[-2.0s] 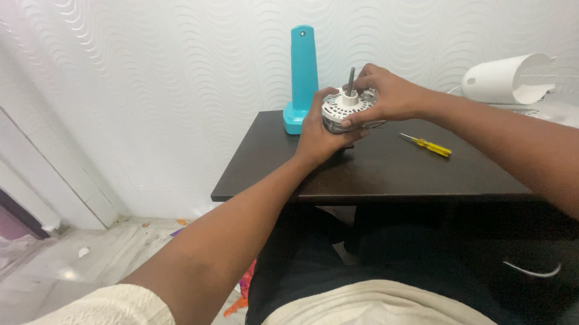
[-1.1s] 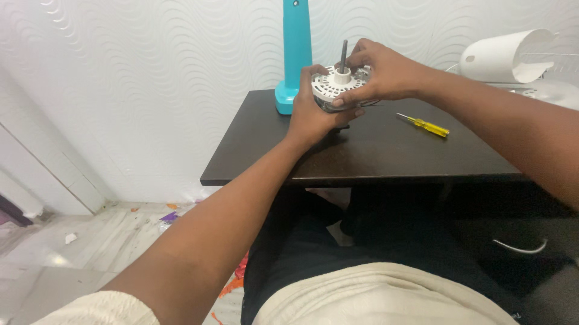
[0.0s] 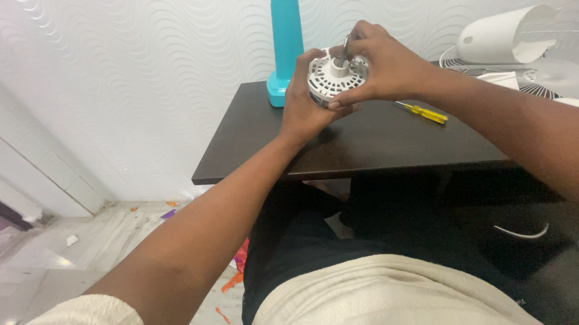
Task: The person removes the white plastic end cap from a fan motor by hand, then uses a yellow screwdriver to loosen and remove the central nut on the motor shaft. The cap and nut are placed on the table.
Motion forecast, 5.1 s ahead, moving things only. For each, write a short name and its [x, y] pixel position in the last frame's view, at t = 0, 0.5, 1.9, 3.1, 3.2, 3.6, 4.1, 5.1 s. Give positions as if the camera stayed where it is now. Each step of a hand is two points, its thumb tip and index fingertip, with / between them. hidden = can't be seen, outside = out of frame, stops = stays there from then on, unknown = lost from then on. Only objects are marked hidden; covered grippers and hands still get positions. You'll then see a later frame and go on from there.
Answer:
fan motor with white slotted end cap: [337, 79] [337, 79] [338, 78] [336, 75] [336, 76] [335, 78] [345, 83] [334, 93]
left hand: [363, 108]/[323, 53] [361, 105]/[321, 53] [362, 102]/[326, 57] [361, 101]/[322, 61] [362, 101]/[323, 58] [359, 100]/[315, 51] [365, 108]/[331, 52] [345, 119]/[325, 61]
right hand: [339, 110]/[345, 58] [342, 112]/[348, 56] [341, 116]/[344, 56] [358, 94]/[358, 43] [355, 109]/[350, 58] [360, 110]/[349, 67] [367, 113]/[359, 77] [341, 131]/[339, 84]

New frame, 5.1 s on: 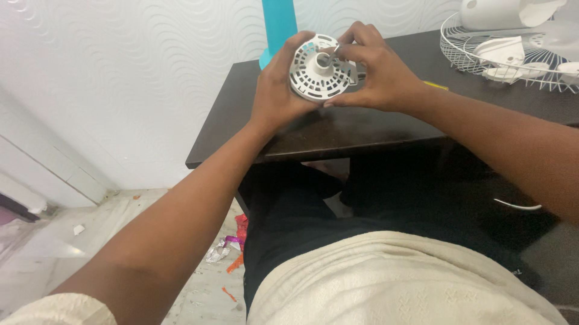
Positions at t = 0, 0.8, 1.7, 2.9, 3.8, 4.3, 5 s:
left hand: [334, 98]/[309, 35] [330, 95]/[312, 50] [328, 96]/[315, 51] stops
right hand: [330, 111]/[326, 60] [344, 110]/[332, 56] [345, 105]/[334, 53] [338, 47]/[327, 40] [333, 55]/[331, 45] [333, 56]/[328, 45] [340, 35]/[328, 19]

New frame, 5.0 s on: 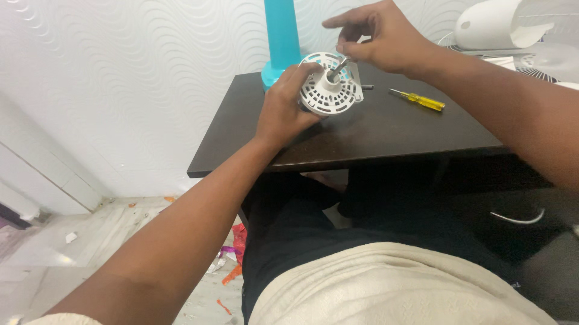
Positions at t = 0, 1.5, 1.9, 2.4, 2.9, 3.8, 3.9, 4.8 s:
left hand: [332, 112]/[319, 67] [333, 109]/[317, 66] [333, 109]/[317, 66] [331, 107]/[313, 69] [332, 107]/[313, 70] [333, 106]/[311, 71] [333, 106]/[311, 71] [331, 108]/[309, 61]
right hand: [342, 49]/[331, 34] [332, 69]/[331, 59] [335, 67]/[329, 57] [331, 67]/[326, 58] [329, 67]/[328, 58] [329, 70]/[327, 65] [330, 70]/[328, 64] [334, 68]/[330, 64]

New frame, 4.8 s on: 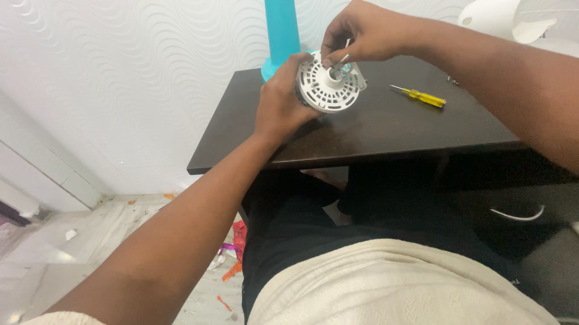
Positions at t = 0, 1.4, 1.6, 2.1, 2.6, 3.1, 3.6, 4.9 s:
right hand: [335, 64]/[330, 60] [326, 63]/[327, 56] [325, 62]/[325, 53] [332, 63]/[329, 55] [335, 62]/[330, 56] [330, 63]/[330, 57] [329, 61]/[330, 54] [326, 52]/[328, 44]

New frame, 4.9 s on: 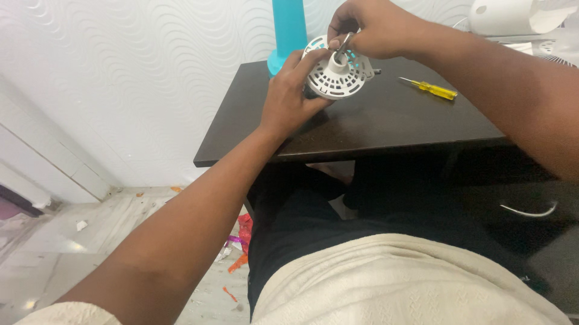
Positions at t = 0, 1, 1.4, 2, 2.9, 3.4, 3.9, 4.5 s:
left hand: [337, 98]/[328, 50] [341, 99]/[318, 45] [342, 99]/[319, 48] [339, 97]/[316, 49] [340, 94]/[314, 53] [341, 93]/[311, 54] [341, 96]/[311, 55] [339, 96]/[315, 49]
right hand: [333, 45]/[335, 37] [340, 54]/[335, 46] [337, 47]/[338, 39] [338, 45]/[337, 40] [342, 48]/[332, 39] [334, 52]/[325, 48] [332, 43]/[330, 40] [338, 43]/[338, 38]

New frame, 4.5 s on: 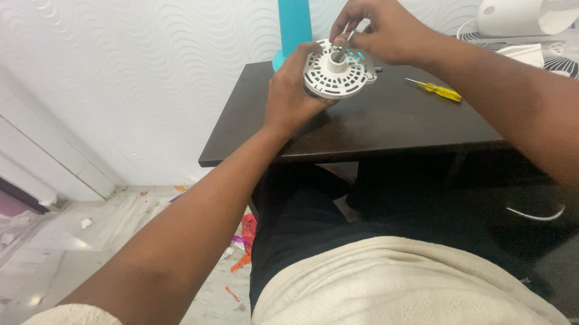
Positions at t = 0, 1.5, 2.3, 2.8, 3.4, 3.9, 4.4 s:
fan motor with white slotted end cap: [336, 70] [332, 69] [331, 68] [331, 68] [338, 72] [328, 67] [321, 63]
left hand: [343, 95]/[318, 47] [350, 98]/[316, 43] [347, 96]/[322, 51] [347, 95]/[322, 50] [347, 99]/[326, 51] [345, 91]/[318, 50] [334, 77]/[309, 46]
right hand: [342, 41]/[342, 36] [348, 28]/[347, 25] [348, 28]/[346, 23] [349, 28]/[348, 23] [345, 29]/[347, 26] [388, 28]/[394, 28] [424, 68]/[425, 58]

